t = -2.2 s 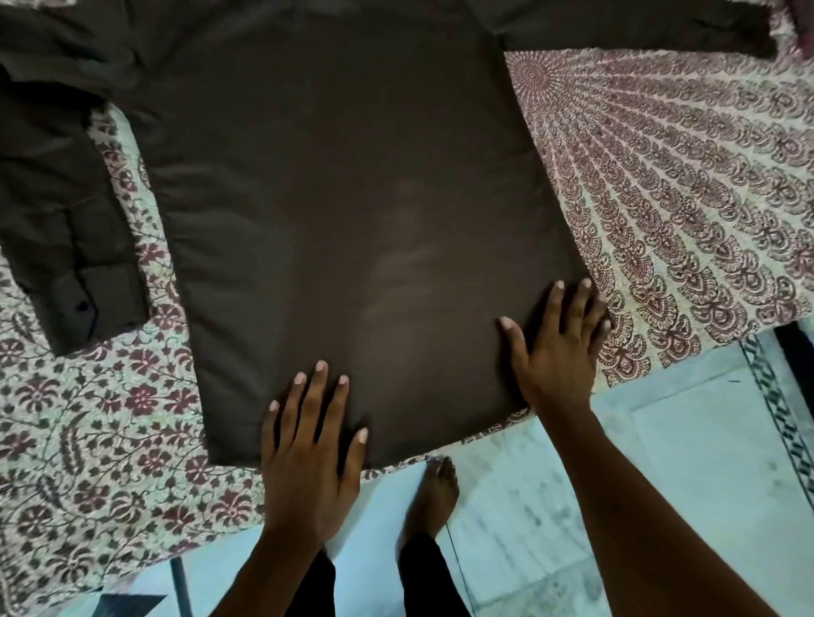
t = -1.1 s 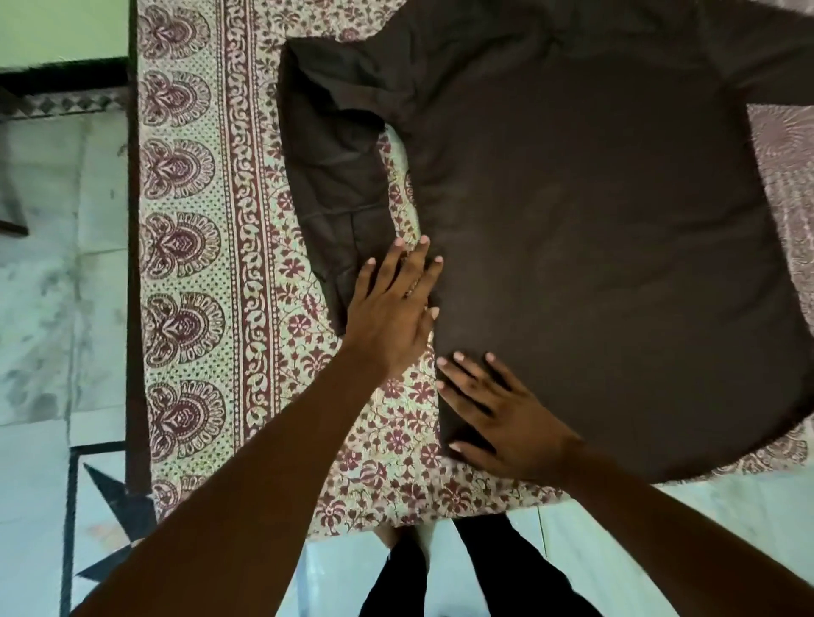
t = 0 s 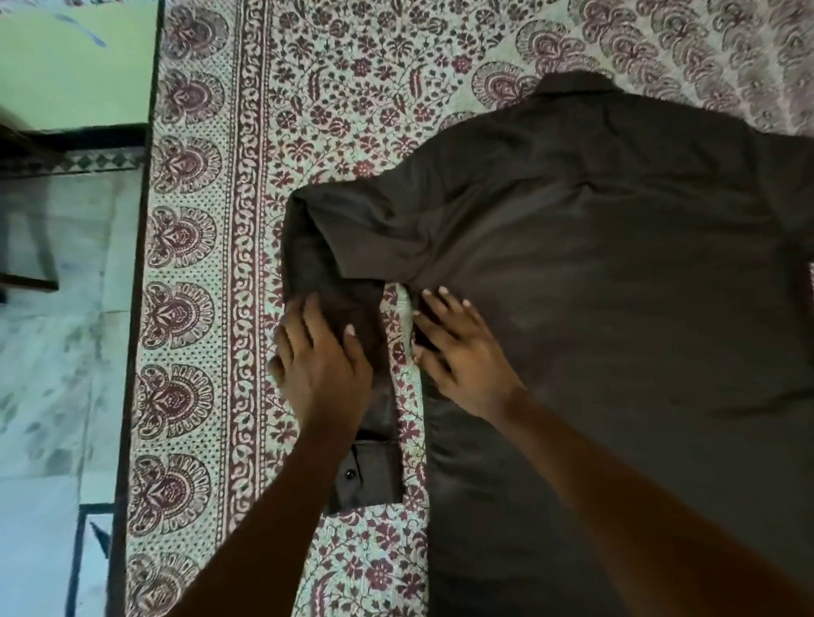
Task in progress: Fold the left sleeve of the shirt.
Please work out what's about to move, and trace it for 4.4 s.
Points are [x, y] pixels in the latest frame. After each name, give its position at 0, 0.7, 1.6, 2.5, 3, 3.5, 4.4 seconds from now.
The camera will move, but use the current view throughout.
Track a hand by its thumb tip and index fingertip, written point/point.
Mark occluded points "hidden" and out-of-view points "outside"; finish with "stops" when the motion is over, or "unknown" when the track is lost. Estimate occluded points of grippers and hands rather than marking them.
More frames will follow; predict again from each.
dark brown long-sleeved shirt: [617, 369] [580, 360] [427, 293] [448, 298] [453, 298] [465, 305] [601, 345]
left hand: [351, 332]/[312, 302] [207, 311]/[203, 305] [89, 201]/[79, 216] [130, 222]/[133, 215] [141, 248]/[137, 236] [150, 248]/[146, 223] [382, 189]/[379, 162]
right hand: [418, 345]/[419, 311] [299, 256]/[277, 279] [129, 285]/[124, 298] [199, 237]/[235, 198] [198, 245]/[213, 207] [221, 262]/[231, 220] [463, 152]/[481, 127]

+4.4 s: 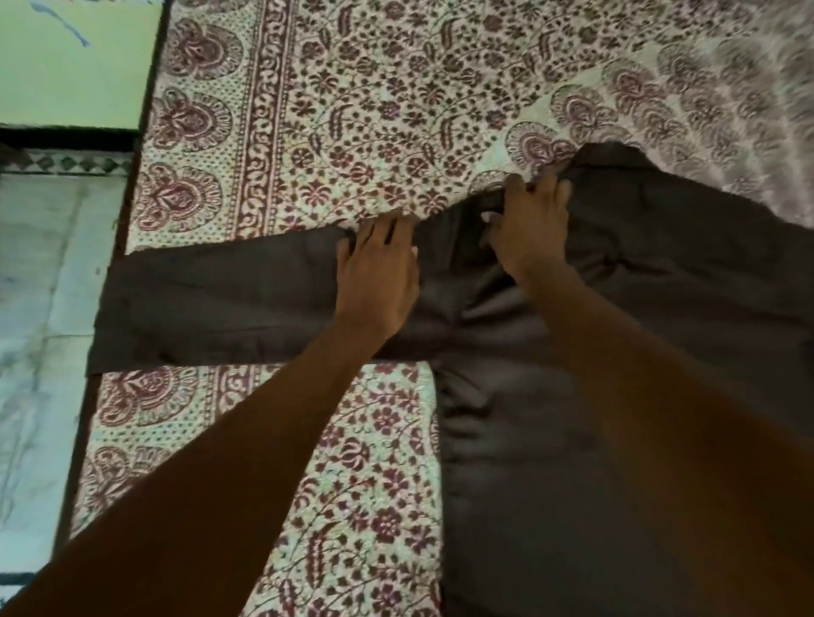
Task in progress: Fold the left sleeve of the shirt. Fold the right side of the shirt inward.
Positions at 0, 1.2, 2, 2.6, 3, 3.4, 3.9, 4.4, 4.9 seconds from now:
dark brown long-sleeved shirt: [636, 439] [622, 443] [622, 443] [622, 443] [622, 443] [622, 443] [622, 443] [622, 443] [561, 386]
left hand: [409, 251]/[405, 220] [503, 281]/[495, 231] [522, 559]/[509, 487] outside outside outside outside/[438, 599] [164, 389]/[94, 352] [82, 345]/[97, 347]
right hand: [496, 215]/[514, 190] [557, 322]/[559, 273] [535, 606]/[553, 527] outside outside outside outside/[526, 560] [267, 420]/[277, 376] [152, 351]/[169, 317]

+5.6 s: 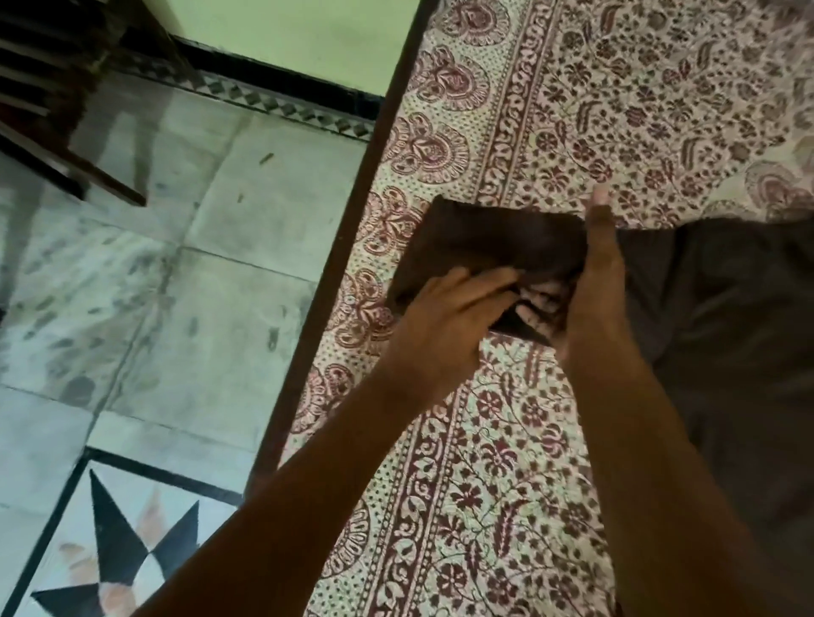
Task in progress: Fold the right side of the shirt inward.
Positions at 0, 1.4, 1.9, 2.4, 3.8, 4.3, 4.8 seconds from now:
dark brown long-sleeved shirt: [757, 433] [637, 455] [656, 461] [723, 484] [800, 494] [812, 502] outside
left hand: [468, 324]/[505, 296] outside outside [800, 448]/[793, 401] outside outside outside
right hand: [587, 205]/[535, 249] outside outside outside outside outside outside/[746, 566]

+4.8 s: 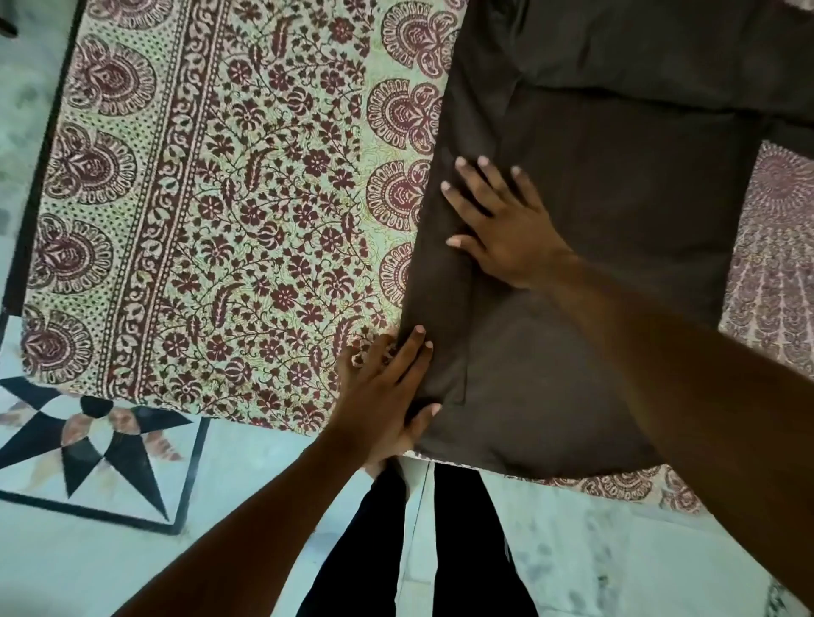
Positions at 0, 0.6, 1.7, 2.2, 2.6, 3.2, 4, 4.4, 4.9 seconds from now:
dark brown long-sleeved shirt: [585, 204] [585, 204] [585, 204] [585, 204] [585, 204] [585, 204] [585, 204] [530, 209] [512, 220]
left hand: [432, 400]/[422, 345] [459, 258]/[447, 212] [460, 235]/[452, 165] [459, 237]/[452, 161] [460, 240]/[452, 166] [431, 418]/[432, 360] [550, 179]/[569, 126] [638, 130]/[647, 61] [640, 136]/[654, 65]
right hand: [453, 236]/[452, 183] [469, 146]/[455, 101] outside outside [476, 111]/[493, 55] [447, 324]/[442, 270] [651, 154]/[649, 140] outside outside

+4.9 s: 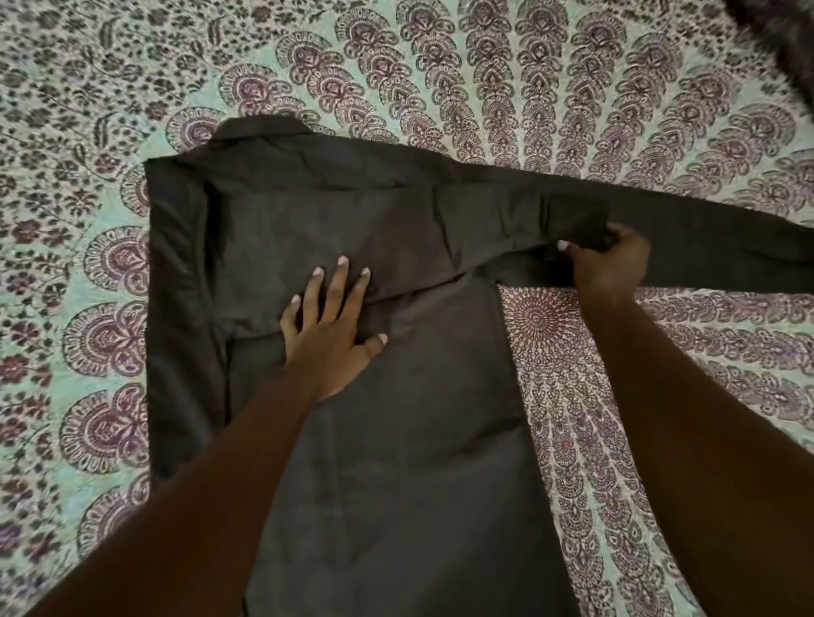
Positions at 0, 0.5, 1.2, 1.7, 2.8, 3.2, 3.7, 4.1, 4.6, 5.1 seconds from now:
dark brown long-sleeved shirt: [343, 407] [348, 422] [347, 441] [354, 426] [362, 386] stops
left hand: [386, 335]/[365, 270] [169, 265]/[216, 245] outside/[165, 589] outside/[206, 612] outside/[211, 612] [201, 519]/[183, 465] [213, 439]/[183, 384] stops
right hand: [557, 243]/[596, 234] [273, 370]/[272, 353] outside outside [239, 462]/[213, 401] [233, 429]/[214, 379] [200, 323]/[180, 271] [200, 327]/[175, 267] [131, 242]/[146, 175] [199, 289]/[214, 225]

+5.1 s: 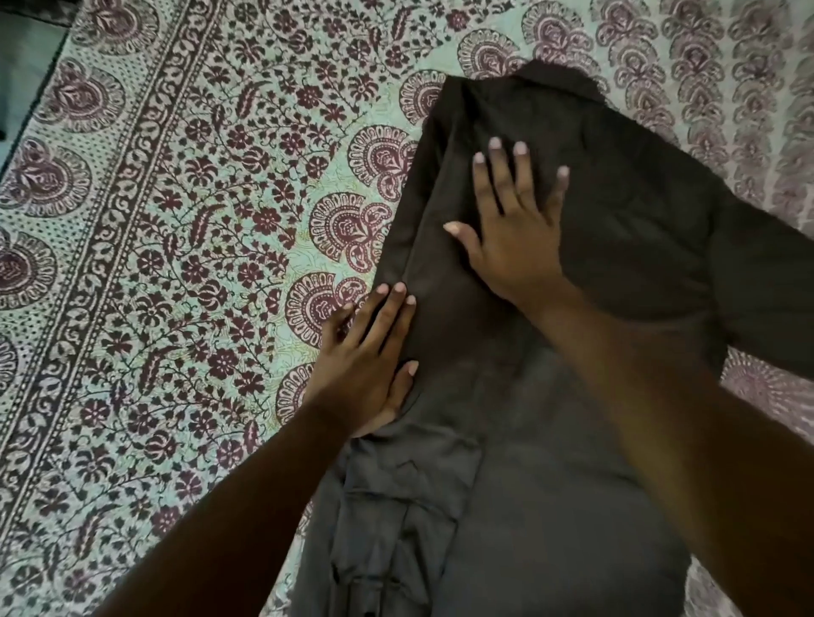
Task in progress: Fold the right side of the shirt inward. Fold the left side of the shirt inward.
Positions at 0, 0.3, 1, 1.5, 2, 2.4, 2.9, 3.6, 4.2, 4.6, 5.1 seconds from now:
dark brown long-sleeved shirt: [534, 375] [534, 375] [534, 375] [534, 375] [534, 375] [534, 375] [547, 339] [462, 363] [488, 368] [505, 366] [485, 357]
left hand: [408, 359]/[401, 297] [411, 359]/[404, 298] [355, 581]/[383, 453] [411, 538]/[421, 459] [772, 482]/[790, 437] outside outside [655, 267]/[704, 256] [270, 112]/[269, 101] [347, 154]/[357, 111] [512, 273]/[525, 222]
right hand: [453, 219]/[487, 162] [452, 345]/[461, 289] [393, 575]/[419, 505] [457, 606]/[465, 550] outside outside outside [719, 370]/[749, 318] [572, 276]/[594, 238] [563, 287]/[587, 249] [582, 330]/[615, 297]

